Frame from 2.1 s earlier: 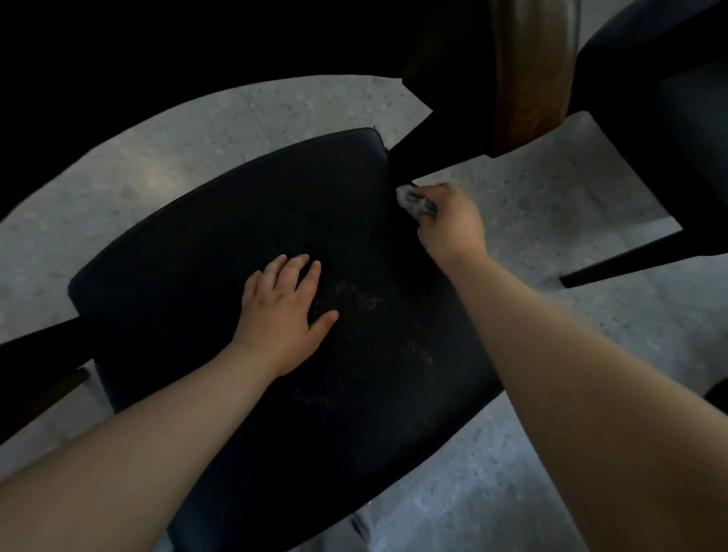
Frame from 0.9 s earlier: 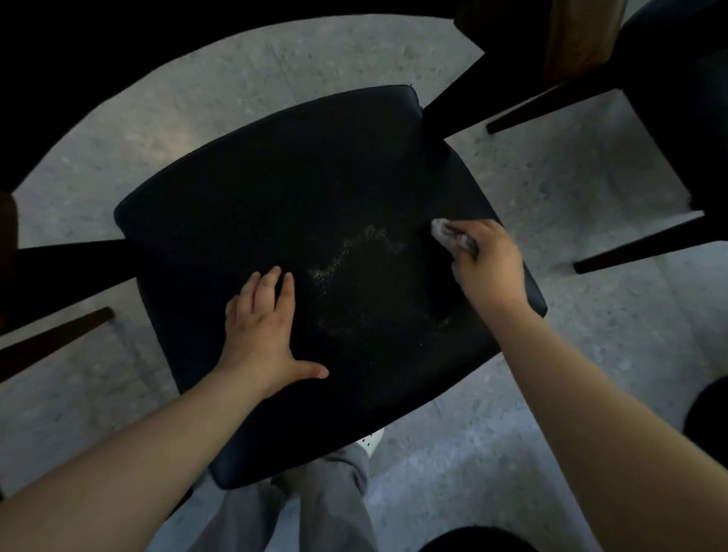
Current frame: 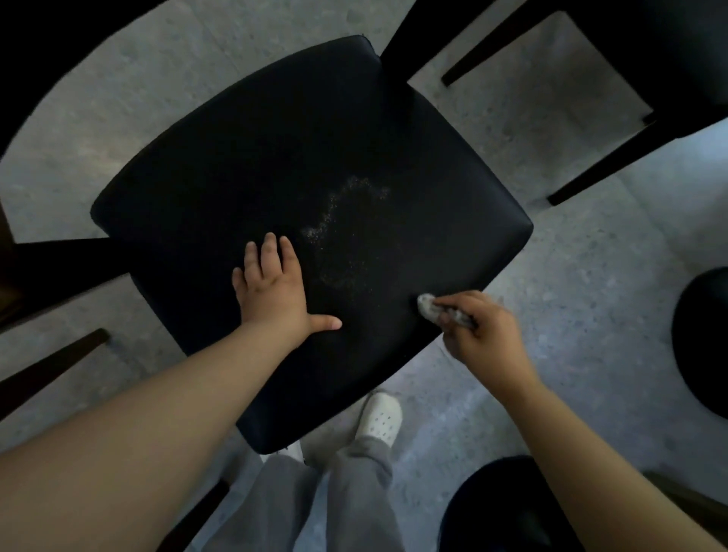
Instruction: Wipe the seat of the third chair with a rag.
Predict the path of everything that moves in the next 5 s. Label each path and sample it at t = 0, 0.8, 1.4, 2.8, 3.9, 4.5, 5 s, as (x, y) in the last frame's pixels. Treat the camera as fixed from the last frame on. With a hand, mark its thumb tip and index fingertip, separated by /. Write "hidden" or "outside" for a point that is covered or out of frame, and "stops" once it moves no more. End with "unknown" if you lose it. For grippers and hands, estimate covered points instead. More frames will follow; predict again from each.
gray rag: (439, 311) (448, 260) (424, 203) (397, 244) (388, 167) (389, 160) (376, 193)
right hand: (446, 317)/(433, 304) (452, 268)/(442, 251) (430, 208)/(420, 188) (393, 248)/(393, 235) (389, 162)/(385, 151) (391, 162)/(390, 145) (379, 191)/(374, 181)

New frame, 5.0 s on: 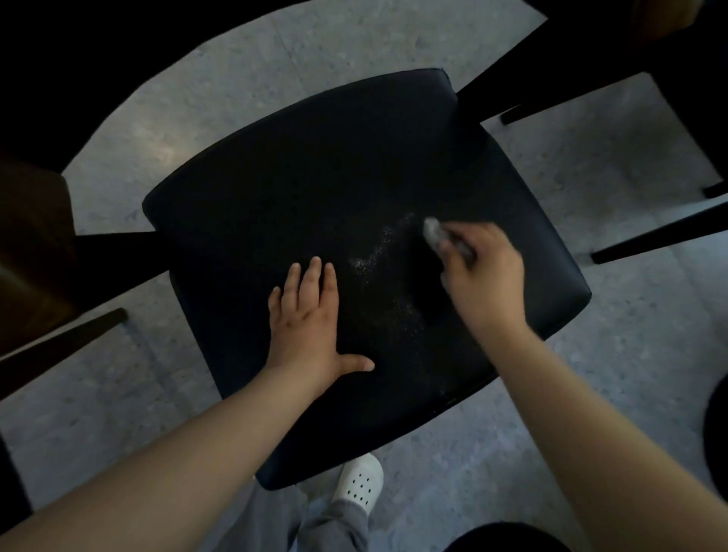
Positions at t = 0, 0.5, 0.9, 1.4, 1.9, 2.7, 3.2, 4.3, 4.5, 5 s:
gray rag: (439, 238) (404, 285) (378, 222) (380, 228) (384, 247) (345, 256) (334, 249) (357, 322) (401, 439) (417, 397)
left hand: (376, 357)/(325, 259) (348, 343)/(305, 243) (346, 344)/(304, 245) (345, 345)/(304, 246) (345, 345)/(304, 245) (323, 353)/(275, 267) (322, 353)/(275, 267) (321, 356)/(278, 270) (335, 379)/(312, 292) (353, 412)/(337, 317)
right hand: (443, 237)/(438, 224) (412, 282)/(398, 272) (388, 232)/(376, 219) (390, 236)/(381, 219) (397, 256)/(386, 239) (355, 259)/(340, 249) (345, 255)/(330, 245) (368, 328)/(355, 317) (411, 437)/(391, 431) (424, 408)/(416, 392)

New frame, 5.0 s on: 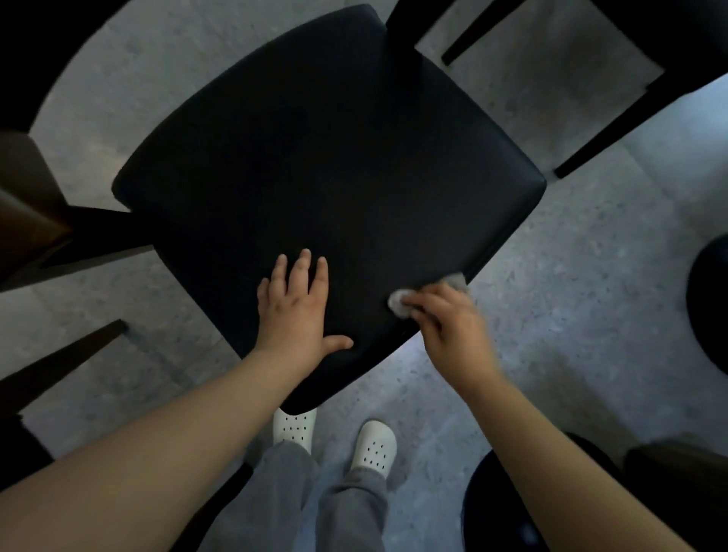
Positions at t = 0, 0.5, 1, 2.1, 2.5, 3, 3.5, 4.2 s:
gray rag: (406, 303) (414, 306) (487, 236) (363, 358) (334, 189) (356, 316) (285, 146) (327, 240)
left hand: (353, 332)/(317, 250) (353, 331)/(319, 251) (353, 333)/(319, 251) (320, 340)/(293, 264) (299, 330)/(245, 255) stops
right hand: (414, 310)/(405, 299) (422, 315)/(411, 307) (485, 244)/(487, 234) (364, 361)/(359, 350) (345, 193)/(335, 177) (356, 308)/(349, 310) (290, 153)/(278, 140) (335, 243)/(327, 233)

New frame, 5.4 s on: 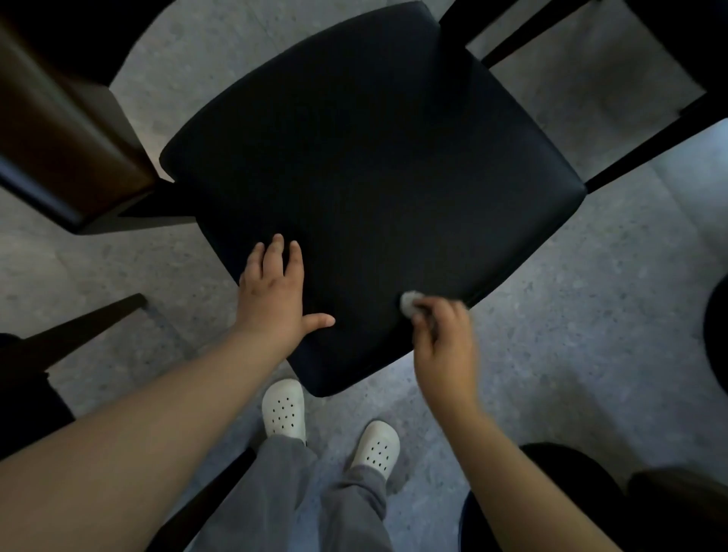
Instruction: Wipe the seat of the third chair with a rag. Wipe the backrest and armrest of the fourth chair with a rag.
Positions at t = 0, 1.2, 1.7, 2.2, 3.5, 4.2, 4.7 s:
gray rag: (414, 305) (320, 106) (387, 299) (381, 273) (572, 524) hidden hidden
left hand: (333, 311)/(291, 234) (337, 309)/(290, 234) (335, 309)/(289, 233) (333, 312)/(290, 234) (279, 499)/(270, 388) unknown
right hand: (415, 313)/(414, 305) (323, 114)/(312, 88) (398, 311)/(378, 304) (385, 285)/(372, 268) (577, 443)/(563, 388) unknown

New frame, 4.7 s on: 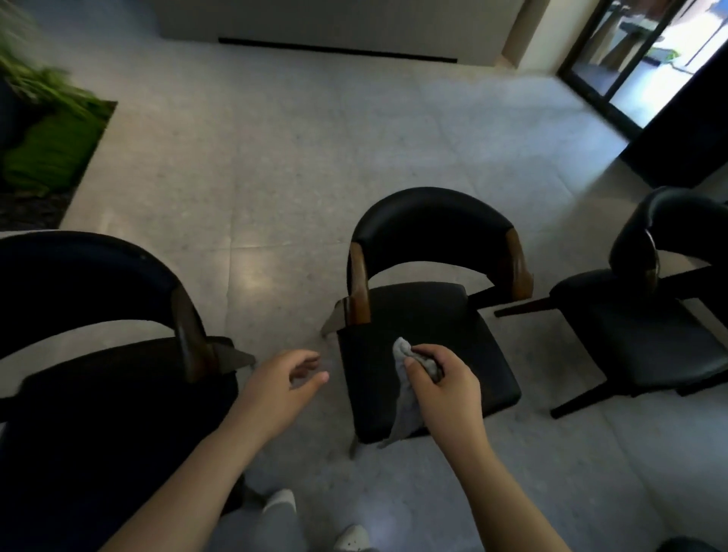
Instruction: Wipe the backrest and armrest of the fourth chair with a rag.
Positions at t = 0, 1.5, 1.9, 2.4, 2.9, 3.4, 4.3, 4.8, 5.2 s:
gray rag: (407, 381) (168, 376) (194, 367) (166, 315) (141, 315) (158, 282) (151, 315) (152, 262) (124, 292)
left hand: (327, 371)/(319, 350) (150, 371)/(142, 365) (168, 360)/(179, 354) (165, 305)/(160, 307) (126, 303)/(128, 305) (167, 273)/(155, 274) (129, 306)/(137, 310) (158, 252)/(143, 255) (123, 285)/(117, 288)
right hand: (409, 359)/(410, 343) (203, 333)/(197, 329) (195, 327)/(193, 331) (198, 323)/(196, 328) (188, 278)/(180, 278) (188, 279)/(183, 280) stops

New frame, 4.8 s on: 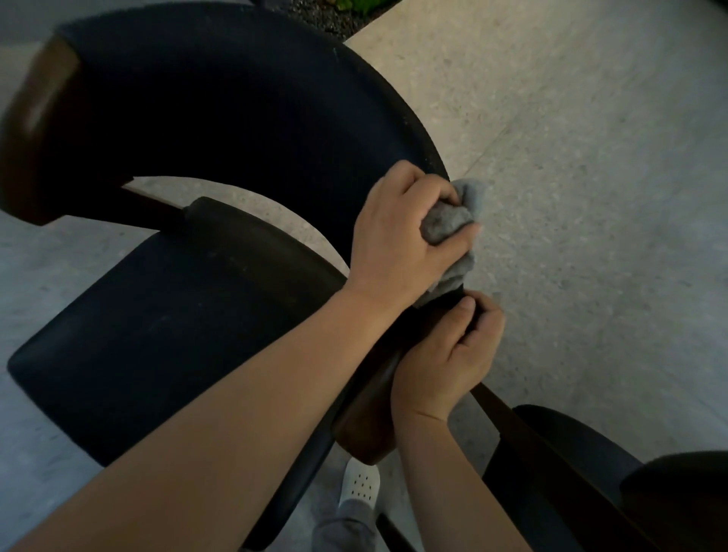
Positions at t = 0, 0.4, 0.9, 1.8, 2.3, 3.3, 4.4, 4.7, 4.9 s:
gray rag: (452, 228) (367, 232) (339, 270) (391, 149) (372, 194) (426, 135) (338, 189) (326, 204) (312, 235)
left hand: (478, 222)/(448, 204) (376, 223)/(364, 217) (337, 268)/(340, 270) (395, 146)/(379, 147) (353, 178)/(360, 193) (441, 134)/(414, 125) (318, 170)/(315, 181) (324, 204)/(328, 210) (298, 227)/(307, 239)
right hand: (472, 305)/(458, 294) (469, 305)/(456, 294) (468, 305)/(456, 294) (477, 246)/(458, 246) (475, 245)/(454, 246) (475, 243)/(455, 246) (456, 174)/(441, 184) stops

